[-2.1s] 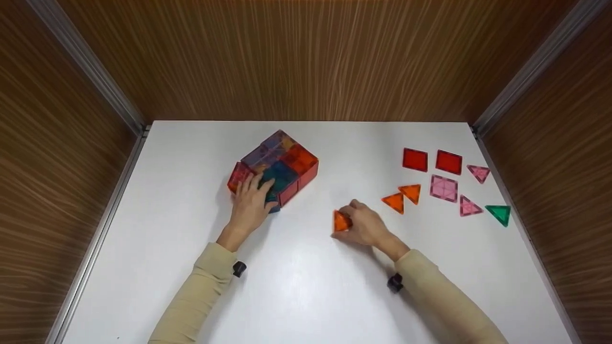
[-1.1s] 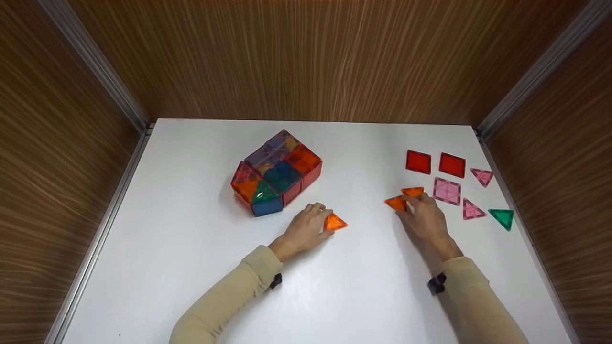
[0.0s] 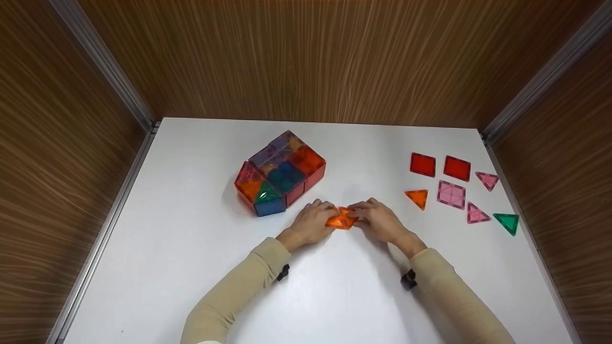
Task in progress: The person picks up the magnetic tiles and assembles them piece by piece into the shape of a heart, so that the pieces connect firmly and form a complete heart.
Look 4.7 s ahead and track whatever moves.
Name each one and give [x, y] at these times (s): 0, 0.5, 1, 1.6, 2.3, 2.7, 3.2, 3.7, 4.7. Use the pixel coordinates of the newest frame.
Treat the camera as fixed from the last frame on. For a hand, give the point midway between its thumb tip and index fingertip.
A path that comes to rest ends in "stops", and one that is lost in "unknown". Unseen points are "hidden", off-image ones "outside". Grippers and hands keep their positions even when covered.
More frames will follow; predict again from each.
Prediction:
orange triangle tile: [336, 221] [336, 220] [336, 220] [336, 219] [335, 218] [336, 218] [333, 211] [333, 204] [333, 204]
orange triangle tile: [347, 217] [348, 217] [348, 216] [348, 215] [347, 214] [347, 213] [346, 207] stops
orange triangle tile: [418, 198] [418, 198] [418, 199] [386, 217] [359, 221] [359, 218] [358, 212] [359, 204] [359, 206]
left hand: [343, 218] [343, 219] [342, 219] [343, 218] [343, 216] [345, 214] [341, 203] stops
right hand: [356, 218] [379, 205] [418, 203] [394, 217] [366, 219] [362, 216] [363, 208] [364, 203] [440, 205]

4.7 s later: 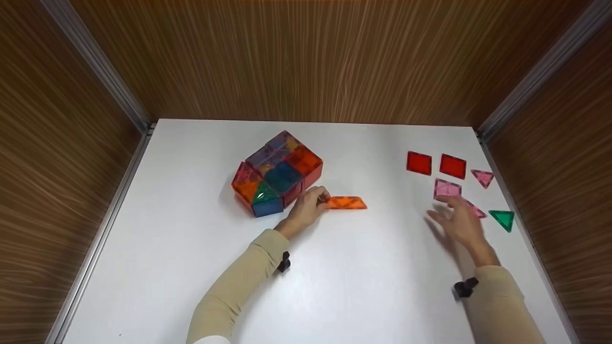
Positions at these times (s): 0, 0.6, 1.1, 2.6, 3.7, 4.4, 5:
pink triangle tile: [475, 211] [473, 211] [461, 213] [332, 241] stops
green triangle tile: [504, 219] [504, 219] [504, 219] [504, 219] [502, 218] [495, 222] [444, 229]
left hand: [335, 200] [335, 201] [335, 200] [333, 201] [343, 242] stops
right hand: [436, 202] [474, 212] [462, 213] [345, 242] [496, 209] [492, 216] [442, 226]

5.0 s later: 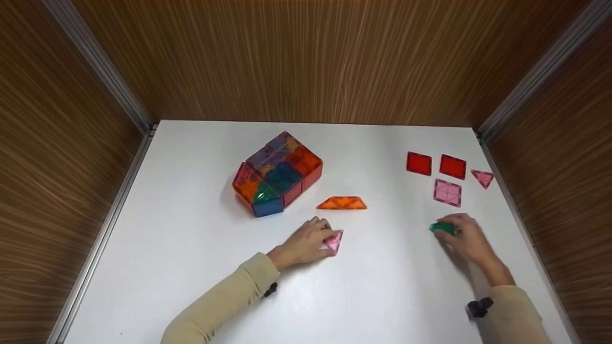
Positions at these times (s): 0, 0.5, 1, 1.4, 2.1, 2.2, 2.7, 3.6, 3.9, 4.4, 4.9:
green triangle tile: [444, 228] [376, 240] [354, 245] [350, 242] stops
pink triangle tile: [483, 178] [483, 178] [483, 178] [483, 178] [483, 178] [483, 178] [483, 178] [483, 178] [483, 178] [483, 176] [487, 193]
right hand: [441, 226] [374, 239] [353, 243] [353, 239] [352, 239] [352, 239] [353, 240] [392, 225] [450, 198] [475, 182] [481, 197]

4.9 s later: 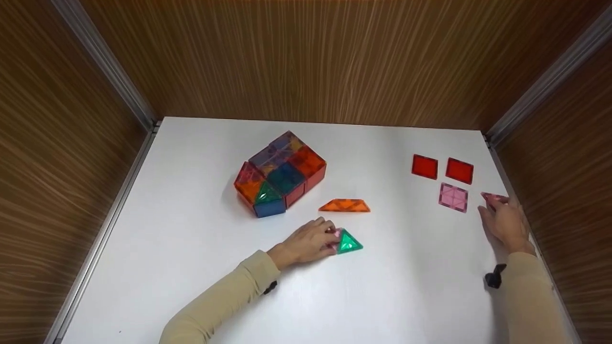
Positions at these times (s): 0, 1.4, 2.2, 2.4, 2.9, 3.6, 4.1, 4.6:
green triangle tile: [348, 244] [349, 243] [349, 243] [350, 244] [349, 246] [352, 237] [350, 229] [350, 229]
pink triangle tile: [494, 200] [418, 231] [366, 238] [366, 236] [361, 239] [365, 234] stops
left hand: [344, 245] [345, 246] [346, 245] [347, 245] [348, 247] [349, 237] [343, 230] [343, 228]
right hand: [488, 202] [421, 229] [368, 231] [367, 231] [365, 236] [370, 237] [369, 230] [432, 204]

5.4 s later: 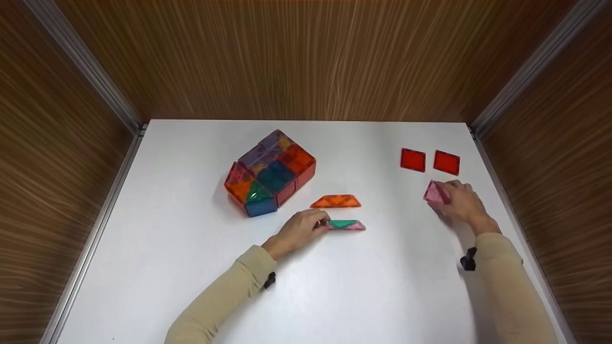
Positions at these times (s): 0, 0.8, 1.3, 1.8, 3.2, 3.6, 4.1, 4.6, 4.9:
pink square tile: [438, 193] [397, 209] [367, 212] [361, 214] stops
red square tile: [413, 160] [413, 160] [413, 160] [413, 160] [411, 162] [405, 170] [390, 178] [356, 197] [342, 209]
right hand: [438, 191] [399, 207] [369, 209] [364, 211] [413, 165] [409, 171] [393, 178] [360, 198] [346, 208]

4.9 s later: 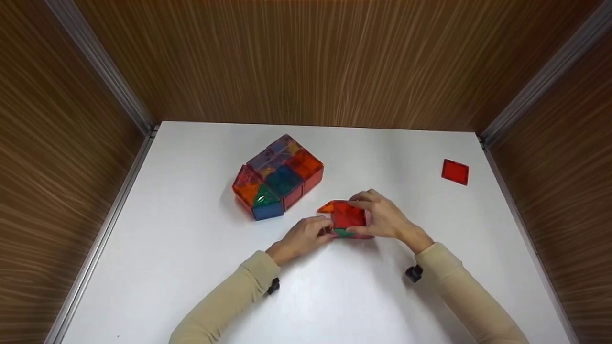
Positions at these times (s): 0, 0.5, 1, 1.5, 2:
right hand: [353, 214] [367, 205] [436, 177] [457, 173] unknown

